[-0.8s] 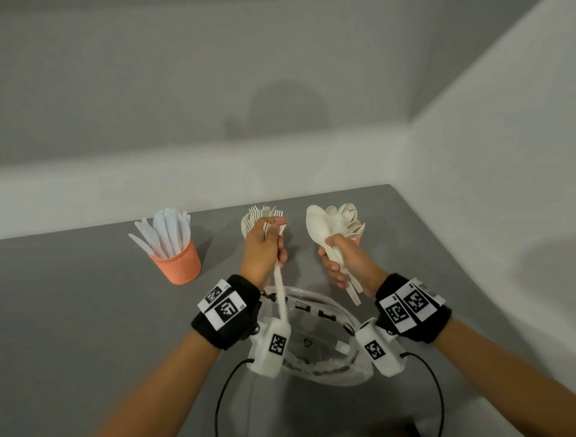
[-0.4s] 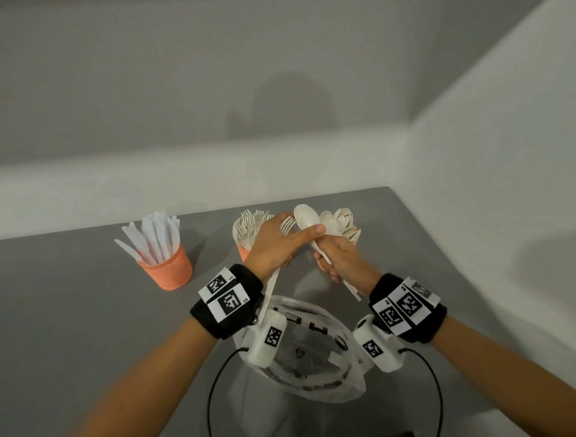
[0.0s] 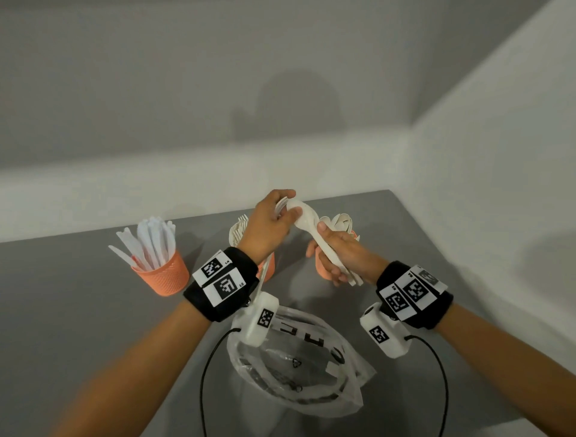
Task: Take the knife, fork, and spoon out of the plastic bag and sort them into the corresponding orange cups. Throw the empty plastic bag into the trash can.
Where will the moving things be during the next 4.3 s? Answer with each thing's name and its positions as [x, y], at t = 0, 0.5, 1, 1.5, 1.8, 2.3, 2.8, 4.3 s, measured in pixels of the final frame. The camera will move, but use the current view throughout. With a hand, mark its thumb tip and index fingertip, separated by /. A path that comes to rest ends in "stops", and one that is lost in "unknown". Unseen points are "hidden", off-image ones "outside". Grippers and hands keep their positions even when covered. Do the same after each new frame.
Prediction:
white plastic fork: [269, 255] [287, 248] [233, 210] [248, 209] hidden hidden hidden hidden
bunch of white plastic spoons: [323, 241] [340, 230] [373, 201] [351, 204] [347, 215] [338, 231] hidden hidden
left hand: [297, 206]/[297, 194] [300, 190]/[309, 191] [203, 176]/[214, 174] [230, 177]/[239, 176] [248, 193]/[257, 191] [255, 216]/[259, 204] [275, 231]/[261, 217] [242, 210]/[226, 171]
right hand: [318, 219]/[309, 257] [330, 208]/[317, 212] [375, 184]/[366, 179] [361, 188]/[351, 184] [354, 199]/[348, 199] [347, 223]/[330, 220] [323, 225]/[330, 209] [296, 226]/[324, 178]

